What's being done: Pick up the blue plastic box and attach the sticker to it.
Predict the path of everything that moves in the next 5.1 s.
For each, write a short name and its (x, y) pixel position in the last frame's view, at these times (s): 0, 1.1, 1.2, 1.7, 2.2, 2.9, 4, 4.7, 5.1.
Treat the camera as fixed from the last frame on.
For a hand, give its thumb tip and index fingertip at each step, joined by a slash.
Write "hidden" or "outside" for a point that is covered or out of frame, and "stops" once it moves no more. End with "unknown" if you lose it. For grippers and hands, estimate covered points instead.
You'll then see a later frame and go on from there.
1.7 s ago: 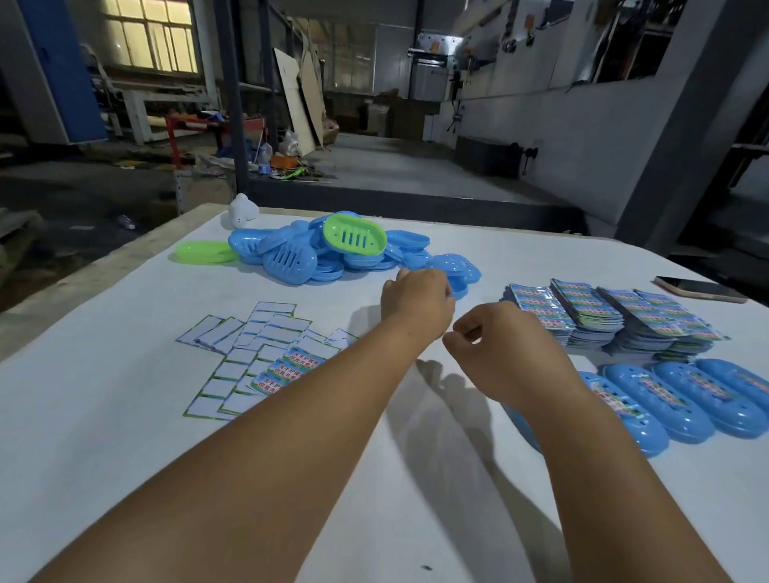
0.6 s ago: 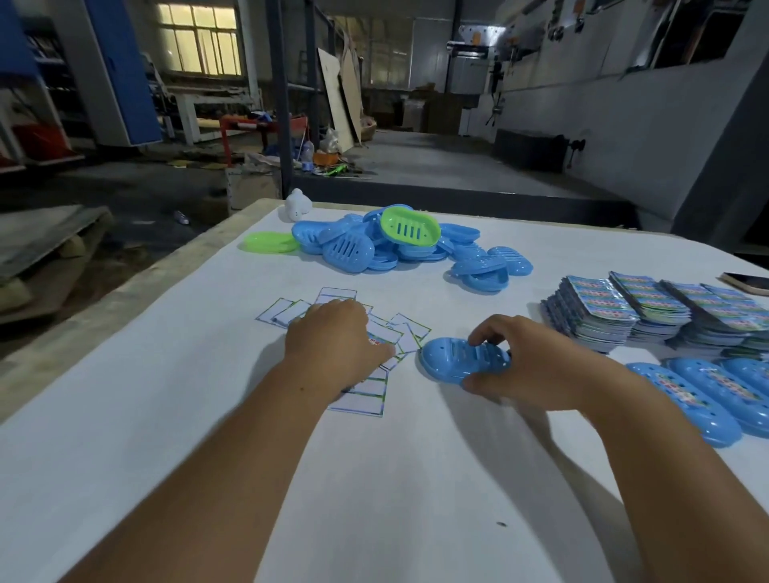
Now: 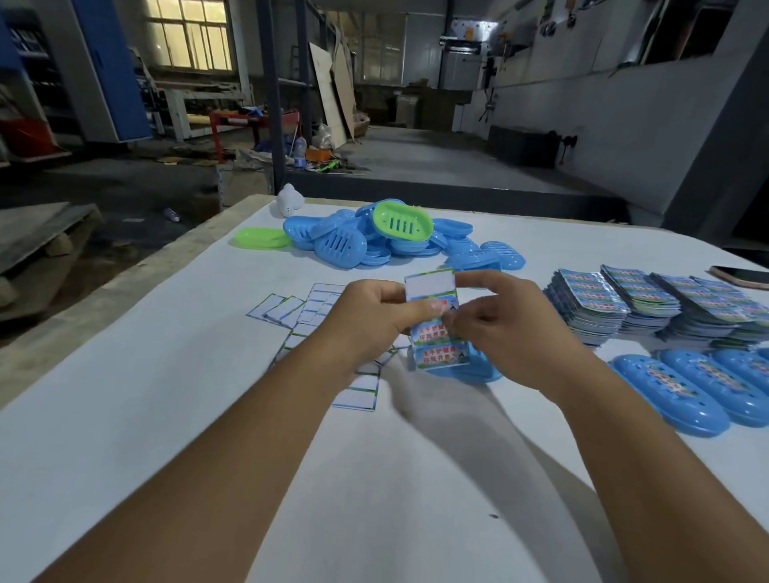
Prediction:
partly used sticker sheet: (435, 320) (443, 319) (427, 313) (368, 358) (380, 339) (332, 331) stops
small colorful sticker: (434, 305) (447, 307) (452, 302) (469, 307) (459, 316) (451, 315) (456, 330) (460, 345) (475, 348)
small colorful sticker: (440, 355) (444, 352) (424, 345) hidden hidden hidden hidden hidden hidden
left hand: (439, 304)/(436, 305) (416, 304)/(416, 316) (402, 294)/(400, 309) (348, 306)/(340, 323) (350, 317)/(348, 304) (454, 313)/(457, 328) (445, 317)/(434, 339) (451, 330)/(425, 337) (417, 303)/(412, 320)
right hand: (448, 314)/(444, 285) (463, 306)/(465, 326) (471, 304)/(482, 326) (491, 308)/(492, 323) (471, 314)/(479, 334) (456, 313)/(471, 332) (468, 324)/(499, 348) (466, 338)/(499, 343) (447, 360)/(438, 325)

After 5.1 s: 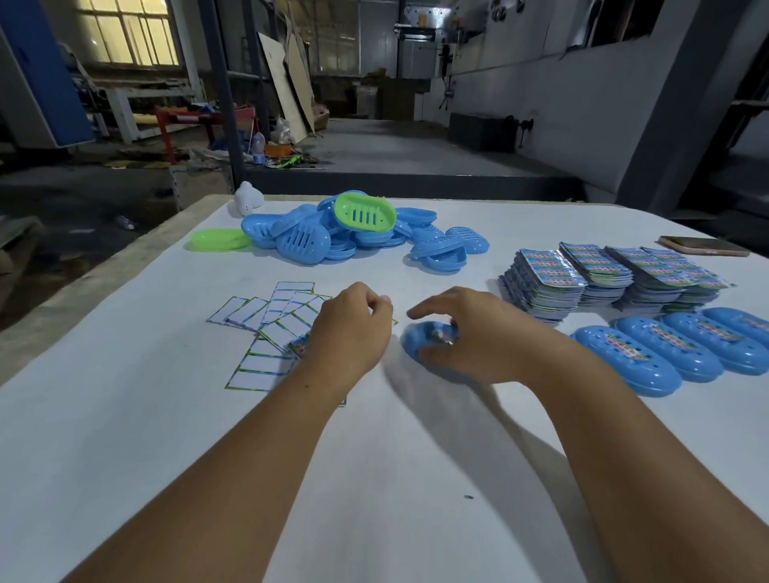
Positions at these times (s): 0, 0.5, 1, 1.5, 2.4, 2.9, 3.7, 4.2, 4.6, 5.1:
blue plastic soap box: (433, 341) (565, 379) (584, 365) stops
blue plastic soap box: (303, 242) (303, 242) (303, 242) (303, 242) (317, 239) (340, 219) (422, 336) (415, 353) stops
partly used sticker sheet: (296, 329) (296, 329) (296, 329) (296, 329) (296, 329) (296, 329) (343, 319) (361, 300) (386, 289) (389, 295)
small colorful sticker: (442, 334) hidden hidden hidden hidden hidden hidden (572, 354) stops
small colorful sticker: hidden hidden hidden hidden (322, 341) (322, 341) (348, 323) (366, 311) (388, 300) (391, 306)
small colorful sticker: hidden hidden hidden hidden (310, 353) (310, 353) (351, 341) (376, 333) (396, 323) (395, 328)
left hand: (382, 294)/(379, 311) (388, 300)/(383, 313) (351, 324)/(330, 303) (347, 328)/(327, 306) (303, 246)/(315, 216) (342, 218)/(314, 211) (349, 331)/(323, 304) (357, 291)/(345, 302) (361, 303)/(373, 312) (367, 311)/(379, 323)
right hand: (416, 348)/(405, 314) (538, 345)/(538, 345) (474, 340)/(459, 320) (466, 309)/(463, 291) (437, 301)/(435, 282) (411, 300)/(422, 250) (436, 340)/(436, 309) (385, 302)/(391, 276) (405, 290)/(409, 264) (398, 300)/(413, 303)

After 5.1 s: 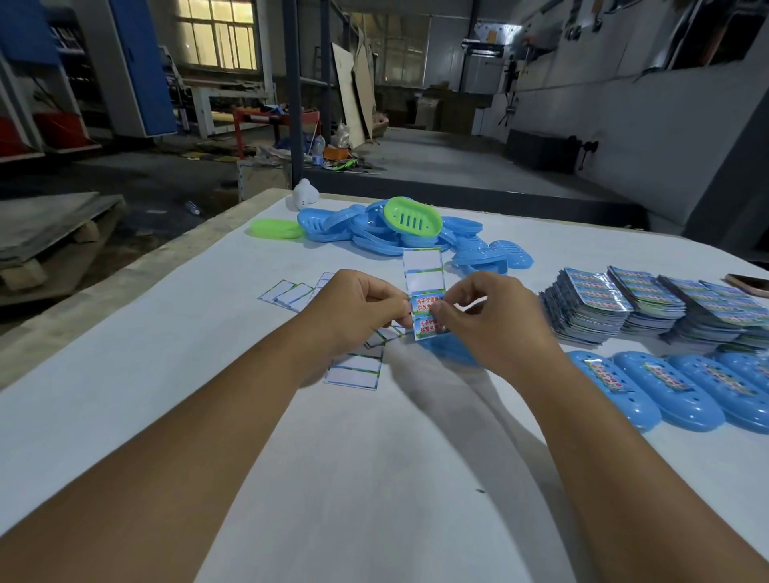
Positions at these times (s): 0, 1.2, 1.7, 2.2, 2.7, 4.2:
blue plastic soap box: (449, 347) (449, 347) (449, 347) (449, 347) (449, 347) (536, 387)
partly used sticker sheet: (427, 293) (355, 315) stops
small colorful sticker: (427, 304) (430, 309) (434, 304) (432, 297) (452, 300) hidden
small colorful sticker: (428, 326) (356, 334) stops
left hand: (404, 306)/(414, 318) (347, 304)/(328, 299) (429, 301)/(436, 308) (425, 283)/(424, 291) (444, 286)/(434, 302) (421, 289)/(413, 310)
right hand: (434, 299)/(448, 305) (454, 311)/(455, 329) (437, 301)/(448, 324) (440, 283)/(440, 306) (463, 287)/(470, 308) (493, 362)/(523, 349)

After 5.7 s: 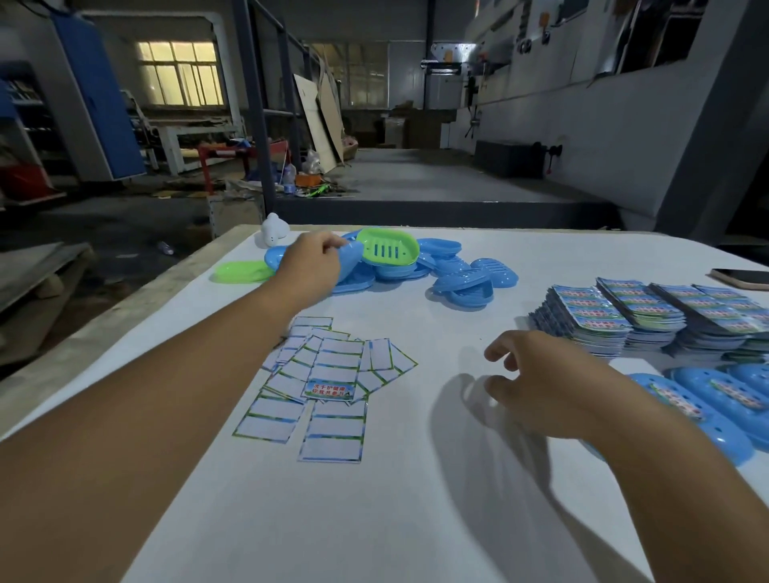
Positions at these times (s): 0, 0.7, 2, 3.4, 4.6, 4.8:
blue plastic soap box: (345, 258) (426, 341) (428, 399) stops
partly used sticker sheet: (334, 369) hidden (412, 321) (402, 328) (341, 447) (341, 447)
small colorful sticker: (329, 389) hidden (417, 357) (410, 359) (422, 354) (424, 348)
left hand: (329, 244)/(349, 245) (380, 350)/(397, 334) (393, 340)/(398, 357) (404, 352)/(408, 364) (399, 339)/(388, 356) (419, 344)/(425, 359)
right hand: (484, 373)/(483, 346) (428, 365)/(439, 313) (441, 349)/(432, 333) (413, 350)/(417, 374) (443, 349)/(450, 369) (430, 343)/(448, 367)

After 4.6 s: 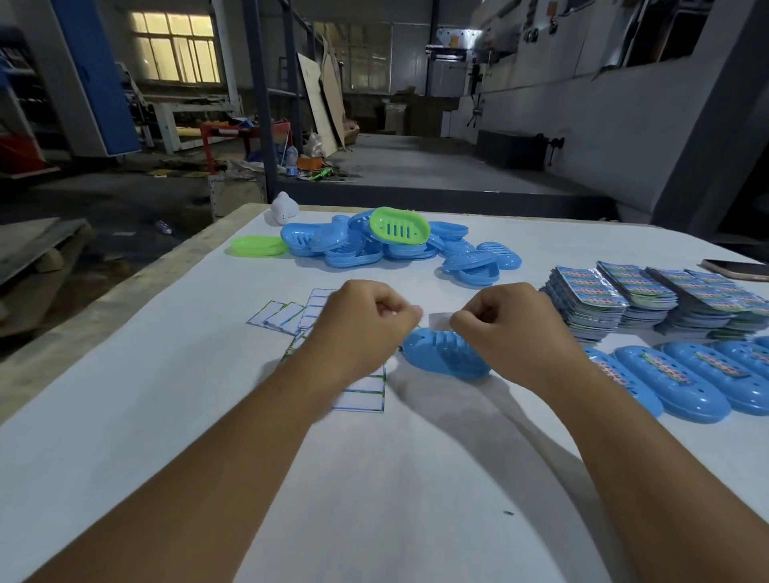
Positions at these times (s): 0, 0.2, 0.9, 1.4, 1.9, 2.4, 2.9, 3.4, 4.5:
blue plastic soap box: (445, 353) (445, 353) (445, 353) (445, 353) (445, 353) (445, 353) (456, 357) (522, 382) hidden
small colorful sticker: (440, 320) (444, 313) (449, 297) (451, 299) (443, 313) (450, 337) (449, 341) hidden hidden
left hand: (420, 306)/(409, 321) (439, 309)/(445, 322) (437, 294)/(446, 310) (442, 291)/(443, 313) (427, 307)/(426, 326) (430, 325)/(411, 346) (434, 325)/(412, 319) (404, 301)/(400, 312) (483, 288)/(487, 262)
right hand: (459, 316)/(465, 335) (449, 310)/(464, 331) (433, 301)/(456, 290) (437, 308)/(469, 296) (464, 300)/(472, 321) (466, 332)/(485, 350) (457, 332)/(484, 334) (482, 358)/(490, 345) (514, 340)/(499, 309)

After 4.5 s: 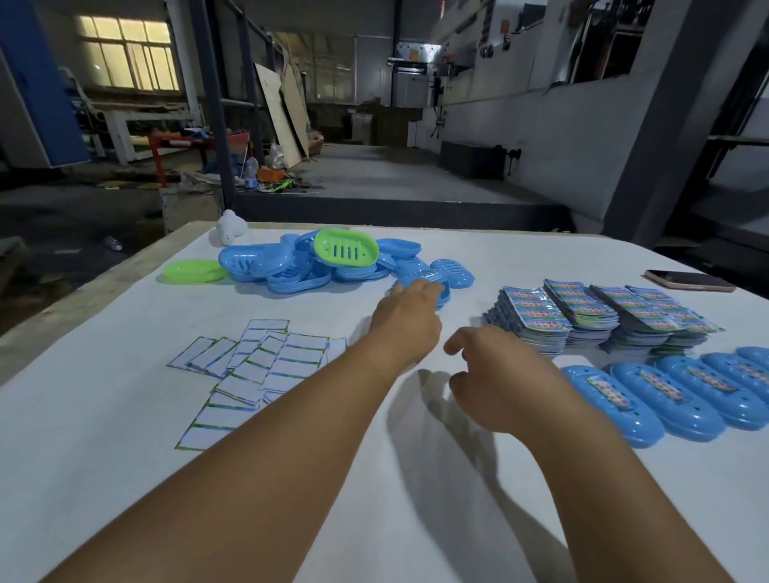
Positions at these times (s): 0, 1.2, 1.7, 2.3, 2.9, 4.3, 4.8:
blue plastic soap box: (429, 292) (382, 377) (380, 401) (369, 411) (320, 417) stops
full sticker sheet: (536, 309) (536, 309) (536, 309) (522, 303) (408, 308) (382, 387) (388, 397)
left hand: (430, 312)/(435, 284) (349, 346)/(345, 333) (392, 392)/(379, 345) (384, 382)/(373, 346) (347, 313)/(365, 347) (359, 343)/(368, 361) (366, 350)/(373, 362)
right hand: (456, 372)/(442, 337) (392, 387)/(401, 348) (445, 325)/(464, 311) (554, 319)/(550, 346) (420, 324)/(429, 331) (365, 334)/(363, 340) (390, 346)/(393, 371)

